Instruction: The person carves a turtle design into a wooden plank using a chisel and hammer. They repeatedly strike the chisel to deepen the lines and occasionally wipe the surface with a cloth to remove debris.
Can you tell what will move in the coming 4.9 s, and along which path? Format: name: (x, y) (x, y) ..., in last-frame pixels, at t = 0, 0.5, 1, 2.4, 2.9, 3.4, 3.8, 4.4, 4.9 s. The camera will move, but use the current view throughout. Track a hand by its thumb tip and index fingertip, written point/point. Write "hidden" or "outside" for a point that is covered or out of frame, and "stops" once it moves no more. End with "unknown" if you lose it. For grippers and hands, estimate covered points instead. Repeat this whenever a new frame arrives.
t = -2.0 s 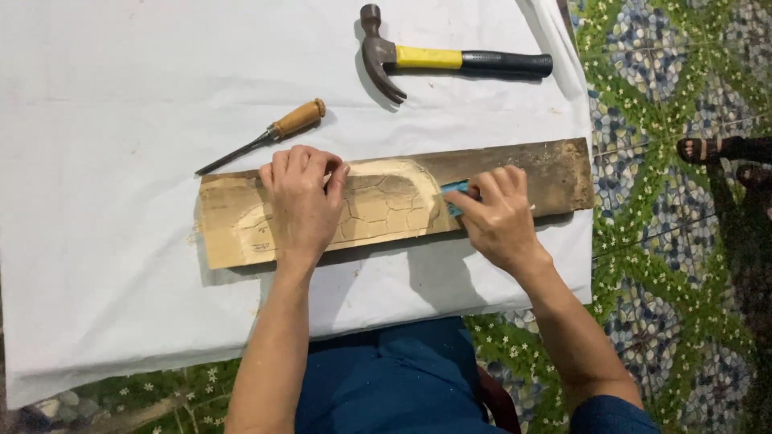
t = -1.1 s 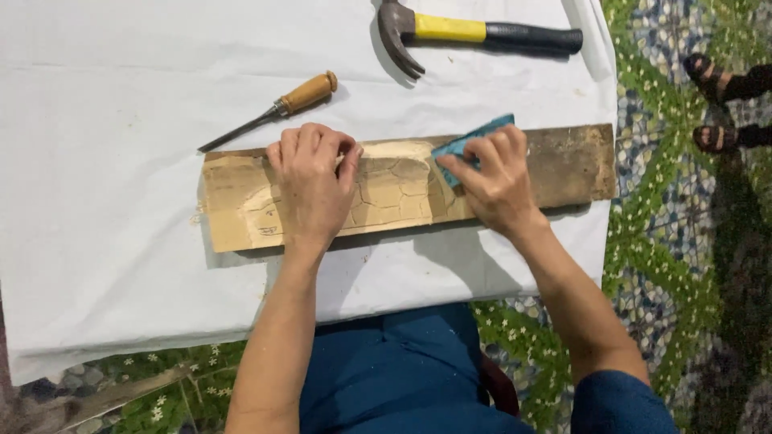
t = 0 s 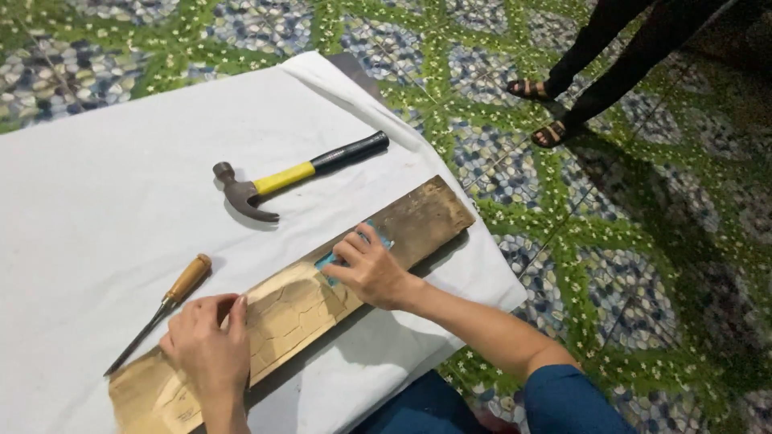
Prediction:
claw hammer with yellow and black handle: (299, 172) (299, 172) (299, 172) (302, 152) (300, 156) (305, 153) (300, 154) (299, 158) (426, 234)
chisel with wooden handle: (163, 310) (163, 310) (163, 310) (163, 310) (163, 310) (163, 310) (163, 310) (157, 300) (127, 289)
blue piece of sandpaper: (350, 254) (345, 243) (343, 232) (339, 191) stops
left hand: (243, 301)/(236, 302) (252, 283)/(244, 286) (253, 281)/(245, 288) (239, 282)/(232, 282) (244, 279)/(240, 282) (244, 281)/(238, 285) (222, 267)/(216, 266) (209, 262)/(185, 253) (159, 226)/(168, 238)
right hand: (335, 268)/(327, 268) (338, 243)/(326, 249) (333, 241)/(321, 245) (322, 162)/(312, 145) (314, 161)/(302, 150) (317, 158)/(305, 143) (320, 167)/(305, 152) (293, 154)/(288, 154) (415, 250)/(412, 240)

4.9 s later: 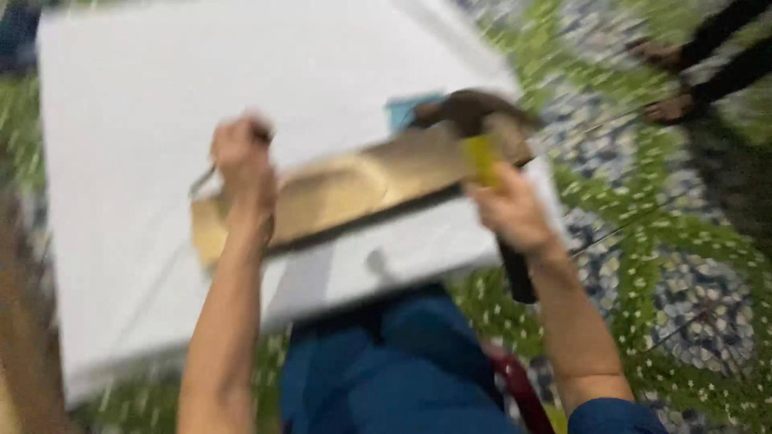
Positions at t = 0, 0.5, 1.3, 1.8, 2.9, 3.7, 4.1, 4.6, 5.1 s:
claw hammer with yellow and black handle: (490, 178) (480, 235) (521, 253) (509, 259) (509, 269) (492, 260) (502, 255) (507, 256) (485, 266)
chisel with wooden handle: (229, 159) (323, 221) (416, 201) (412, 195) (407, 186) (399, 187) (416, 194) stops
left hand: (262, 126)/(266, 137) (383, 212)/(374, 189) (476, 208)/(462, 198) (457, 204)/(453, 193) (443, 199)/(441, 190) (427, 212)/(433, 186) (450, 202)/(458, 181) (459, 204)/(456, 194) (452, 198)/(448, 199)
right hand: (475, 192)/(473, 181) (469, 234)/(471, 247) (527, 248)/(521, 262) (511, 264)/(505, 271) (490, 272)/(485, 277) (479, 259)/(476, 290) (503, 251)/(495, 271) (510, 261)/(501, 278) (486, 274)/(480, 289)

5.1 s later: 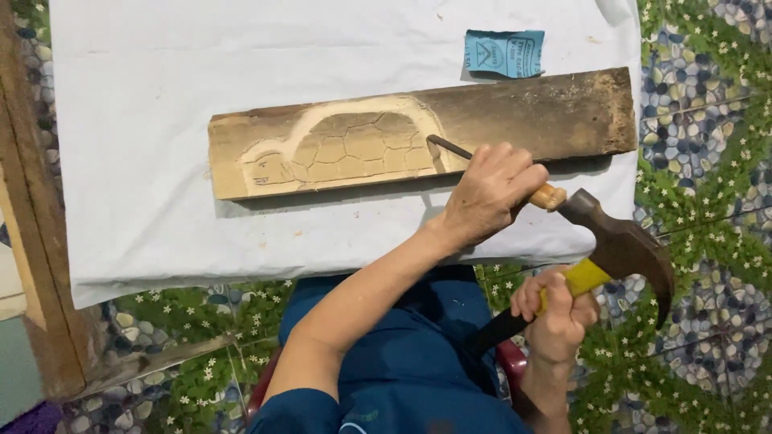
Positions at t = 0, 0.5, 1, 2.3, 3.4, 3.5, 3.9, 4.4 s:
claw hammer with yellow and black handle: (567, 286) (568, 291) (584, 292) (554, 286) (560, 290) (559, 290) (552, 298) (553, 297)
left hand: (543, 180)/(536, 180) (541, 185)/(540, 180) (550, 177)/(543, 178) (546, 174)/(531, 174) (540, 190)/(539, 186) (536, 187)/(537, 184) (532, 188)/(534, 180) (527, 174)/(524, 171)
right hand: (552, 276)/(540, 291) (552, 280)/(544, 288) (566, 281)/(559, 296) (547, 270)/(532, 287) (551, 273)/(544, 291) (551, 274)/(538, 293) (538, 284)/(524, 310) (544, 280)/(528, 300)

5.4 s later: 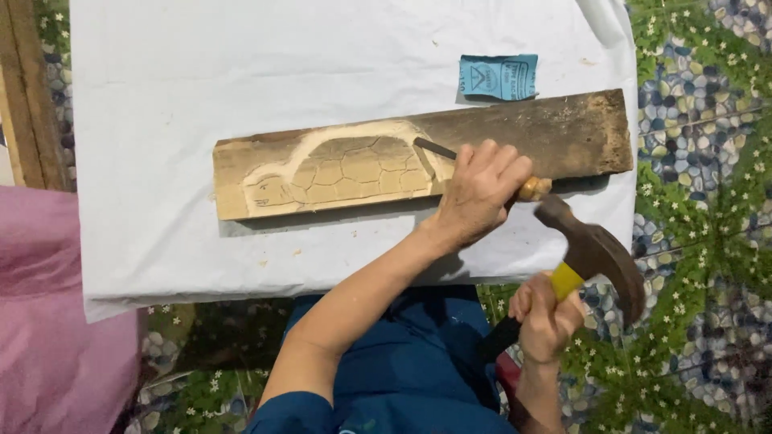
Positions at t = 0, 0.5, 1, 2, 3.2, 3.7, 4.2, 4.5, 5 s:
claw hammer with yellow and black handle: (551, 293) (574, 301) (546, 289) (553, 285) (567, 272) (544, 257) (546, 259) (545, 261) (556, 263)
chisel with wooden handle: (481, 165) (488, 171) (475, 162) (478, 155) (472, 141) (469, 139) (469, 141) (457, 139) (466, 144)
left hand: (518, 172)/(520, 173) (529, 179)/(531, 182) (506, 165)/(514, 168) (502, 159)/(519, 160) (520, 140)/(525, 142) (514, 140)/(522, 141) (512, 141)/(524, 139) (504, 134)/(512, 136) (507, 147)/(516, 143)
right hand: (538, 279)/(531, 300) (553, 289)/(546, 305) (531, 279)/(525, 303) (536, 276)/(526, 299) (566, 255)/(543, 279) (539, 237)/(523, 276) (538, 241)/(524, 275) (539, 242)/(526, 276) (545, 247)/(537, 266)

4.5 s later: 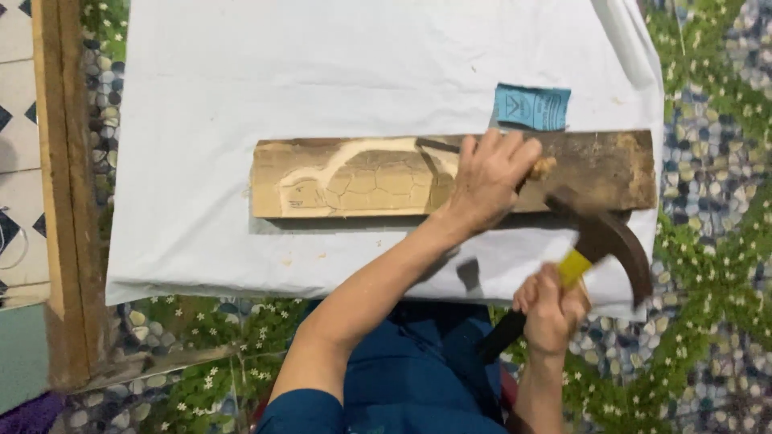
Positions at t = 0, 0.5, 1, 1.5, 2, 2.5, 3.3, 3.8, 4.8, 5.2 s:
claw hammer with yellow and black handle: (558, 281) (570, 283) (563, 285) (576, 293) (593, 316) (596, 335) (574, 337) (583, 338) (575, 330) (562, 319)
chisel with wooden handle: (485, 156) (492, 162) (502, 166) (501, 165) (524, 216) (516, 237) (511, 210) (510, 200) (511, 191) (509, 188)
left hand: (530, 155)/(538, 158) (531, 168)/(540, 165) (568, 185)/(552, 177) (536, 177)/(550, 167) (562, 239)/(567, 221) (559, 266)/(551, 264) (562, 233)/(547, 232) (552, 220)/(550, 218) (551, 207)/(555, 203) (546, 203)/(553, 200)
right hand: (554, 262)/(538, 294) (559, 267)/(551, 284) (551, 275)/(542, 285) (563, 278)/(560, 283) (583, 299)/(575, 308) (587, 316)/(570, 334) (562, 320)/(549, 339) (573, 316)/(557, 337) (563, 310)/(551, 334) (553, 299)/(544, 308)

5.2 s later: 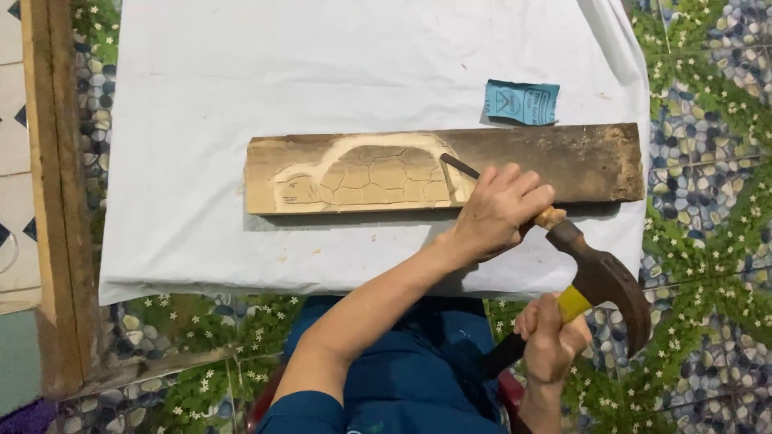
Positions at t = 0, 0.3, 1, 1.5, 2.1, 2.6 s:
claw hammer with yellow and black handle: (556, 316) (573, 325) (560, 316) (563, 320) (548, 311) (569, 311)
left hand: (537, 202)/(543, 199) (540, 198)/(543, 192) (529, 191)/(542, 191) (535, 191)/(540, 193) (547, 198)/(545, 191) (528, 187)/(540, 186)
right hand: (547, 296)/(538, 305) (563, 306)/(555, 316) (551, 297)/(544, 308) (553, 302)/(539, 323) (538, 293)/(531, 301) (557, 293)/(543, 320)

